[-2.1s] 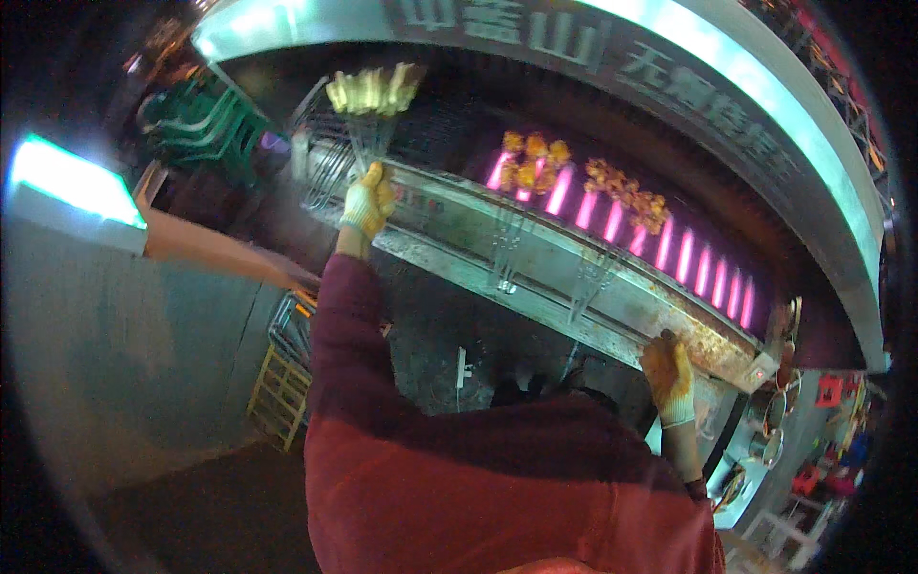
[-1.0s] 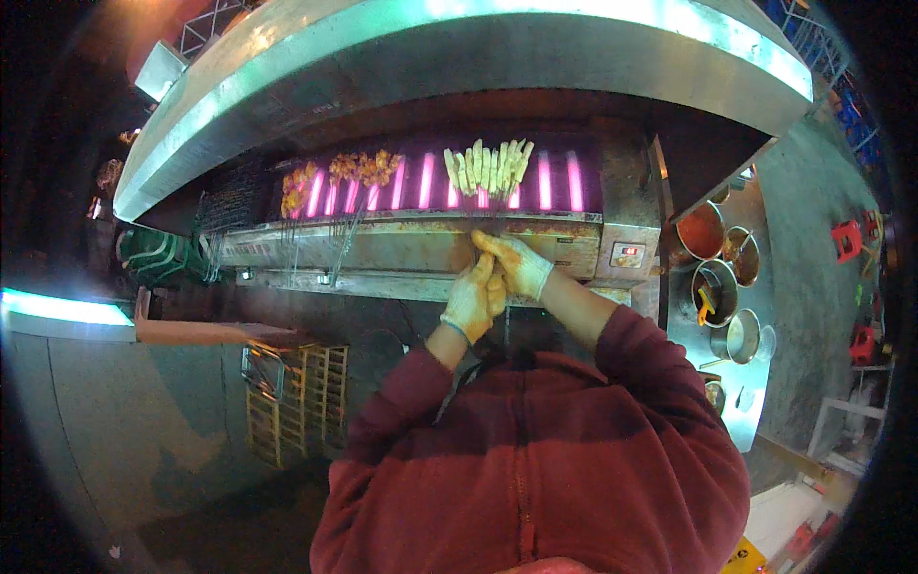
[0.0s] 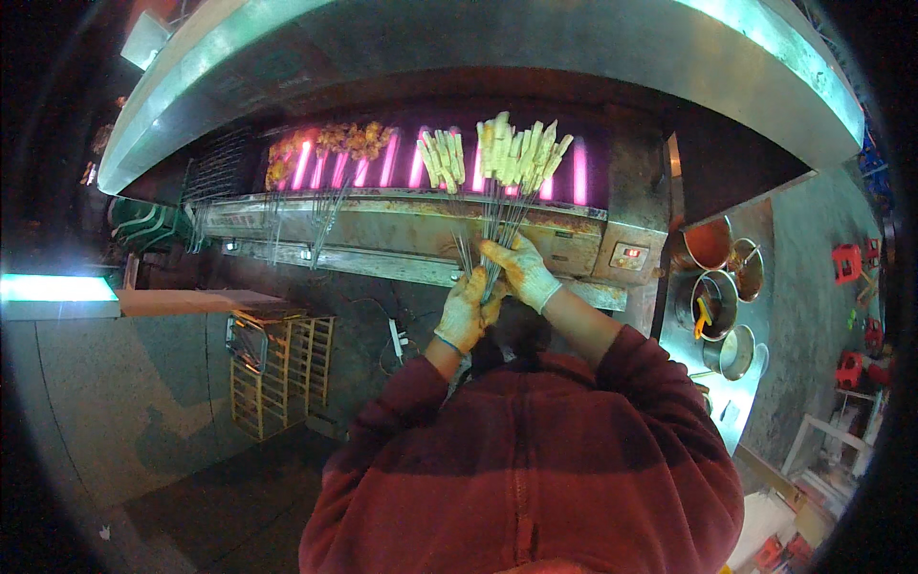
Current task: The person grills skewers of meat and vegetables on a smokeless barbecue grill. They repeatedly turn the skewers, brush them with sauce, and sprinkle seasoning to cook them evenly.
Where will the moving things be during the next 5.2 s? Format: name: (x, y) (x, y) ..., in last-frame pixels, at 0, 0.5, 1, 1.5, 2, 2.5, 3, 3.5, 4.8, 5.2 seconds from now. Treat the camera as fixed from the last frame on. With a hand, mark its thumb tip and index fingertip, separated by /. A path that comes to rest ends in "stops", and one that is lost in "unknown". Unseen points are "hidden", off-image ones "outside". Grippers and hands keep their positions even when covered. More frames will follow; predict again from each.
left hand: (480, 266)/(494, 280) (491, 274)/(498, 283) (493, 274)/(498, 288) (486, 279)/(489, 291) (478, 275)/(461, 258) (484, 267)/(494, 279) (484, 264)/(490, 275) (487, 264)/(491, 271) (479, 249)/(483, 252) (472, 262)/(479, 267)
right hand: (485, 245)/(481, 235) (493, 260)/(492, 248) (494, 256)/(487, 250) (470, 253)/(462, 252) (455, 259)/(468, 252) (497, 244)/(487, 243) (497, 247)/(495, 240) (500, 248)/(497, 243) (489, 225)/(482, 223) (630, 269)/(625, 257)

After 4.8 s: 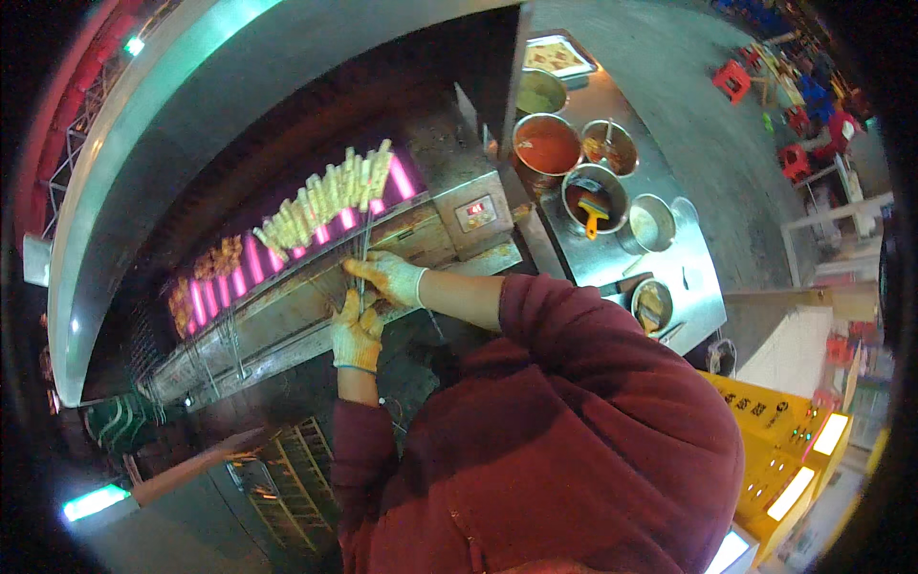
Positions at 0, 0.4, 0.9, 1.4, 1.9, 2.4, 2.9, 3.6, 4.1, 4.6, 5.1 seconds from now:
left hand: (351, 292)/(357, 292) (353, 305)/(364, 306) (343, 302)/(359, 312) (349, 303)/(362, 310) (354, 300)/(367, 310) (370, 296)/(378, 299) (373, 289)/(381, 296) (365, 288)/(380, 296) (385, 297)/(386, 297) (370, 290)/(383, 294) (363, 291)/(377, 299)
right hand: (347, 267)/(346, 268) (479, 226)/(474, 218) (526, 154)/(545, 132) (539, 149)/(536, 147) (556, 145)/(552, 138) (508, 181)/(507, 170) (373, 151)/(376, 146) (331, 156)/(336, 146) (281, 180)/(280, 173) (318, 151)/(316, 145) (395, 123)/(394, 113)

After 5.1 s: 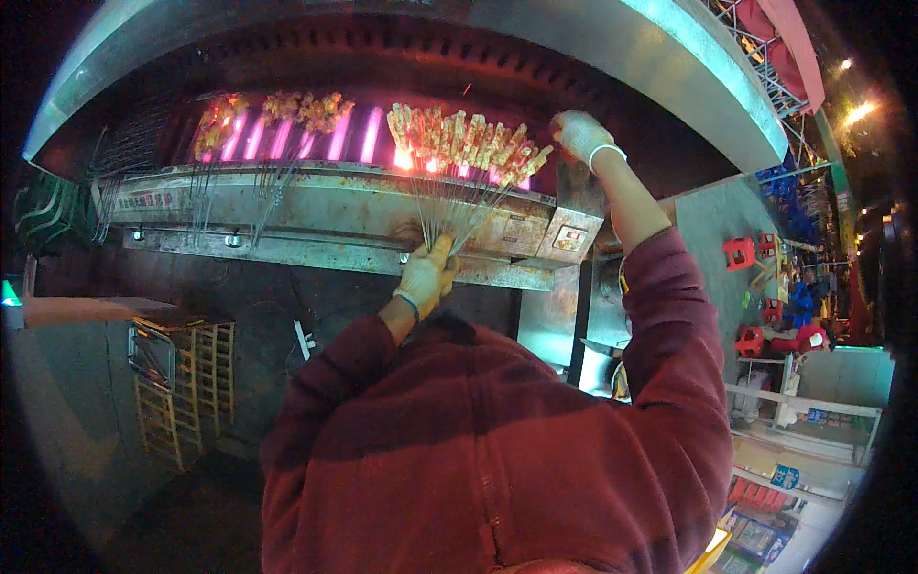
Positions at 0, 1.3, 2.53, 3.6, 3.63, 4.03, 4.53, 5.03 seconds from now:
bunch of pale vegetable skewers: (463, 149) (463, 153) (470, 149) (443, 146) (446, 145) (454, 146) (447, 147) (445, 147)
left hand: (447, 238)/(453, 253) (433, 236)/(434, 251) (433, 249)/(425, 250) (426, 239)/(428, 249) (423, 239)/(425, 249) (426, 238)/(431, 251) (430, 239)/(433, 255) (440, 235)/(444, 248)
right hand: (556, 130)/(554, 121) (609, 232)/(617, 235) (463, 197)/(437, 197) (555, 229)/(554, 218) (587, 229)/(586, 219) (604, 229)/(602, 228) (616, 249)/(614, 244) (445, 112)/(447, 106)

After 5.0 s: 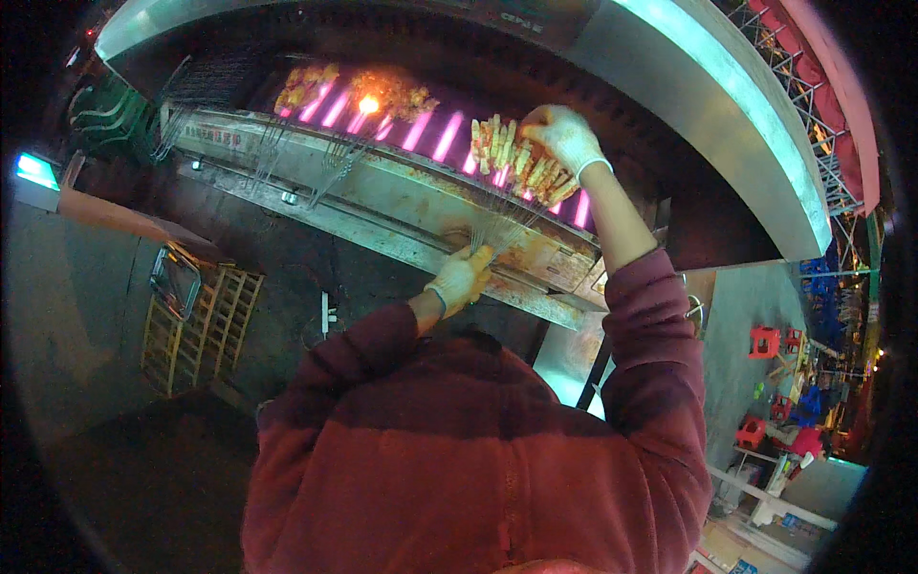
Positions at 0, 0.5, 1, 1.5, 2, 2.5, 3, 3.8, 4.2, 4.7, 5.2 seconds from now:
bunch of pale vegetable skewers: (518, 166) (527, 168) (523, 162) (525, 164) (526, 164) (536, 175) (536, 163) (522, 172) (529, 168) (527, 170) (547, 173)
left hand: (491, 248)/(492, 261) (481, 255)/(459, 213) (484, 253)/(479, 255) (486, 254)/(480, 242) (485, 253)/(479, 247) (485, 263)/(485, 269) (488, 264)/(482, 254) (466, 255)/(461, 244) (463, 258)/(455, 225) (476, 262)/(477, 267) (472, 259)/(465, 247)
right hand: (526, 134)/(529, 129) (610, 140)/(606, 133) (572, 118)/(570, 115) (589, 119)/(593, 116) (555, 157)/(557, 126) (502, 229)/(486, 225) (482, 234)/(474, 228) (659, 278)/(659, 272) (631, 278)/(630, 278) (664, 305)/(665, 300) (580, 160)/(581, 151)

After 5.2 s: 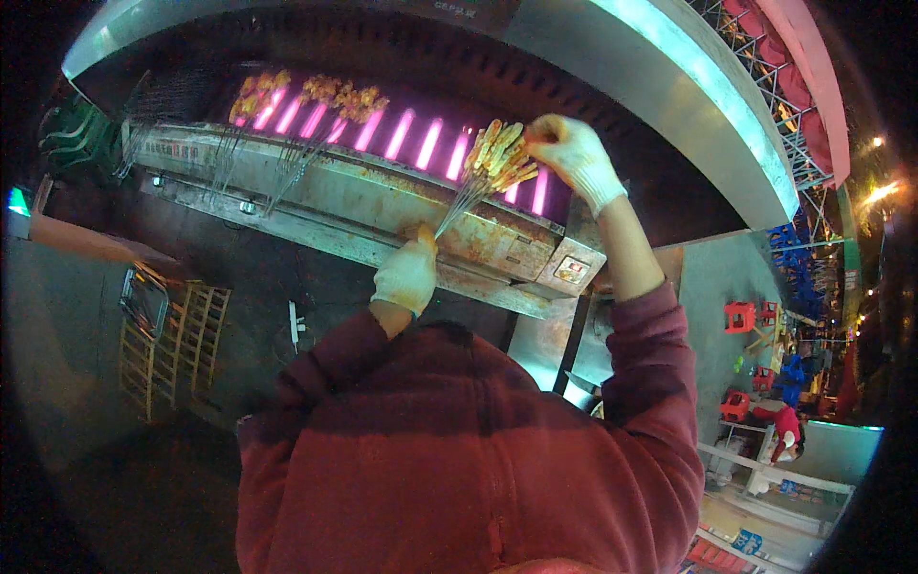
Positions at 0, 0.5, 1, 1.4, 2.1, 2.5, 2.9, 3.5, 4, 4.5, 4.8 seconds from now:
bunch of pale vegetable skewers: (498, 162) (495, 159) (460, 146) (481, 153) (488, 159) stops
left hand: (429, 254)/(421, 244) (434, 247)/(427, 219) (431, 243)/(420, 224) (438, 248)/(439, 253) (370, 216)/(348, 201) (295, 182)/(280, 163) (300, 176)/(300, 185) (290, 182)/(303, 187) (247, 173)/(218, 145) (233, 170)/(223, 147) (232, 156)/(250, 151)
right hand: (529, 146)/(531, 137) (545, 99)/(548, 95) (521, 133)/(525, 119) (488, 213)/(479, 212) (451, 206)/(431, 202) (471, 210)/(456, 207) (469, 214)/(454, 212) stops

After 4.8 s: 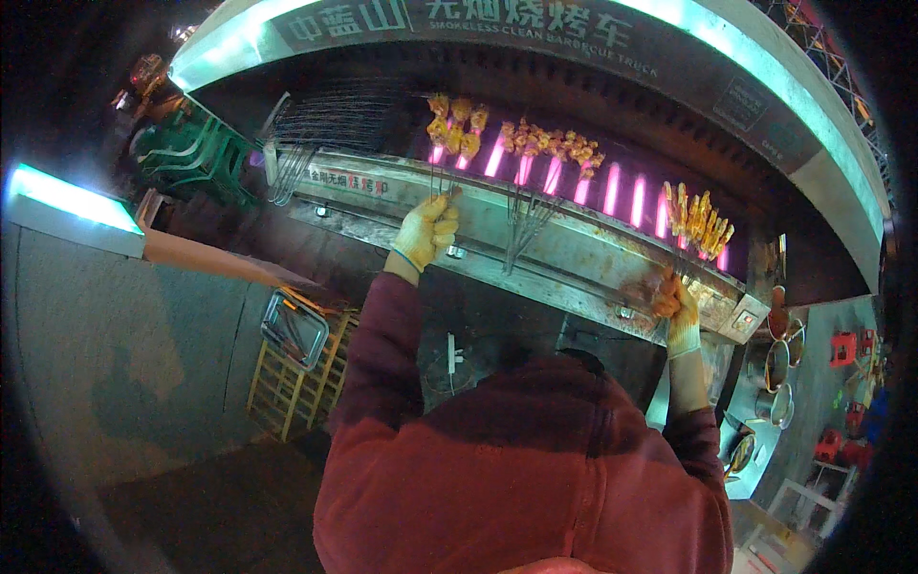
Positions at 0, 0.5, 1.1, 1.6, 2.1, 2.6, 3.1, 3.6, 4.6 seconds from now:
yellow-handled basting brush: (767, 372) (767, 372) (767, 372) (767, 372) (767, 372) (783, 363) (798, 368) (707, 272) (702, 263)
left hand: (441, 197)/(458, 193) (432, 204)/(425, 200) (643, 302)/(630, 278) (660, 298)/(657, 309) (645, 288)/(646, 300) (644, 279)/(646, 290) (650, 288)/(648, 301) stops
right hand: (681, 278)/(669, 273) (682, 290)/(668, 284) (632, 278)/(624, 275) (671, 278)/(658, 273) (750, 379)/(769, 377) (787, 363)/(785, 362) (801, 385)/(796, 381) (697, 294)/(702, 277) (690, 291)/(696, 275)

